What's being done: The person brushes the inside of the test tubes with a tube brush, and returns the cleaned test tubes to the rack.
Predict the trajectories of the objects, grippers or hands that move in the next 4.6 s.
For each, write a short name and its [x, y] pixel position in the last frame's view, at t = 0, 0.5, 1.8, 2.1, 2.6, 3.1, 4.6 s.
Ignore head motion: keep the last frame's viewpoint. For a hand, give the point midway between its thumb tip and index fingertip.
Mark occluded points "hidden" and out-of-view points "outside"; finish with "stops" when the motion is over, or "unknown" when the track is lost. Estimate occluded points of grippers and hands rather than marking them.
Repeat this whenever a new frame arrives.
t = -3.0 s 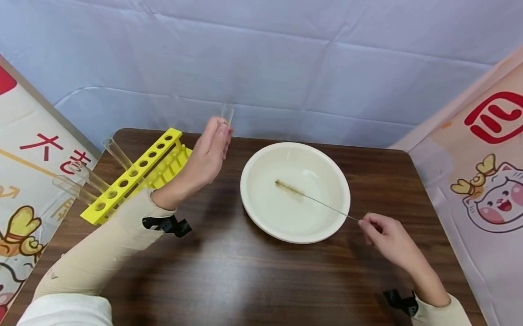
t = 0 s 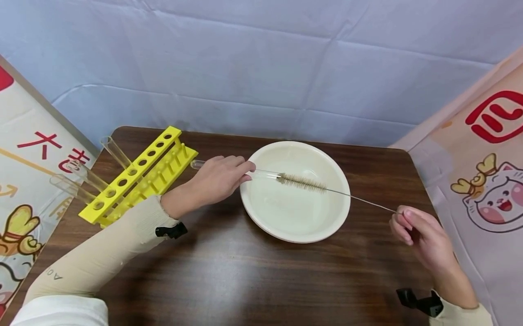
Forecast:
clear glass test tube: [237, 171] [245, 175] [270, 183] [271, 182] [265, 180] [251, 175] [240, 169]
wire-handled tube brush: [339, 192] [323, 193] [282, 187] [283, 187] [289, 188] [305, 190] [331, 195]
left hand: [258, 175] [266, 180] [289, 188] [290, 188] [283, 187] [273, 181] [260, 174]
right hand: [412, 221] [390, 214] [343, 207] [348, 206] [351, 208] [364, 212] [404, 217]

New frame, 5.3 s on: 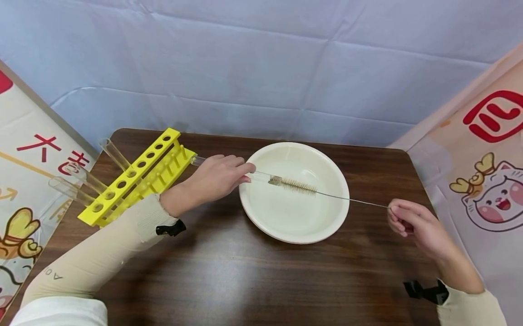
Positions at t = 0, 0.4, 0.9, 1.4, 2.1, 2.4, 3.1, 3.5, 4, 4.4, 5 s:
clear glass test tube: [236, 171] [239, 173] [243, 173] [251, 176] [262, 181] [266, 181] [269, 181] [261, 178] [253, 177] [249, 175] [244, 175]
wire-handled tube brush: [331, 196] [332, 190] [319, 188] [304, 190] [281, 186] [279, 186] [282, 185] [292, 189] [307, 193] [313, 195] [320, 195]
left hand: [257, 176] [260, 177] [266, 178] [272, 182] [283, 187] [284, 187] [288, 188] [281, 186] [273, 184] [269, 183] [265, 181]
right hand: [400, 215] [396, 207] [380, 209] [362, 211] [340, 211] [340, 210] [352, 211] [358, 217] [367, 214] [376, 213] [387, 214]

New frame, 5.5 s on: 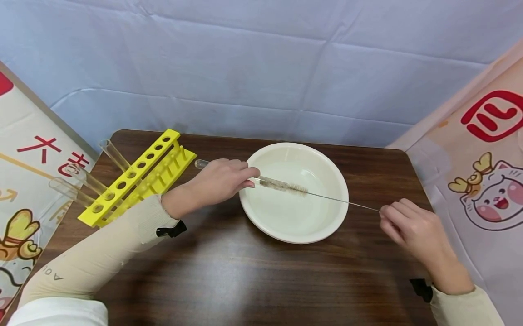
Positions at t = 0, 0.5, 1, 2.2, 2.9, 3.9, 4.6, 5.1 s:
clear glass test tube: [241, 175] [238, 175] [236, 175] [236, 176] [236, 175] [260, 180] [268, 180] [270, 182]
wire-handled tube brush: [322, 197] [327, 197] [330, 198] [333, 201] [337, 202] [299, 194] [281, 184] [284, 186]
left hand: [262, 181] [258, 180] [257, 181] [257, 181] [257, 180] [279, 188] [288, 188] [288, 189]
right hand: [390, 214] [396, 214] [398, 215] [403, 214] [408, 213] [363, 208] [342, 209] [353, 208]

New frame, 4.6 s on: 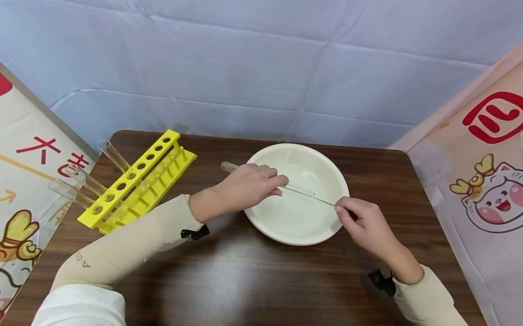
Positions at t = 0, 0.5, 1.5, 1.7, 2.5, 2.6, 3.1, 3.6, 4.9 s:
clear glass test tube: [268, 181] [270, 184] [249, 172] [247, 171] [225, 166] [225, 167] [223, 167] [190, 154] [77, 147]
wire-handled tube brush: [281, 186] [284, 187] [313, 187] [319, 187] [350, 190] [355, 190] [342, 206] [333, 209] [333, 210]
left hand: [289, 189] [289, 191] [271, 178] [267, 177] [248, 174] [247, 175] [243, 167] [217, 153] [96, 140]
right hand: [343, 211] [355, 210] [383, 207] [389, 208] [415, 210] [419, 212] [402, 216] [391, 220] [391, 220]

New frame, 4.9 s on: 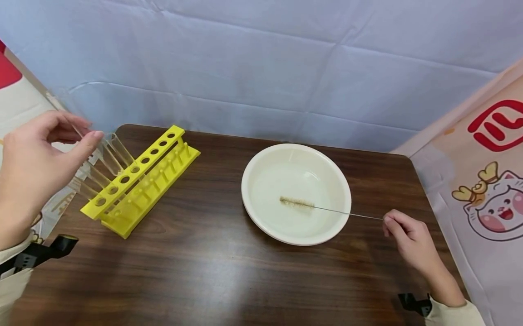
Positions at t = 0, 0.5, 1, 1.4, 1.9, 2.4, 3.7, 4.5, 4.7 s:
clear glass test tube: [84, 139] [85, 140] [95, 150] [97, 150] [107, 163] [106, 163] [115, 177] [120, 177] [120, 177]
left hand: [103, 134] [95, 140] [104, 147] [107, 148] [111, 160] [106, 156] [108, 166] [114, 166] [116, 156]

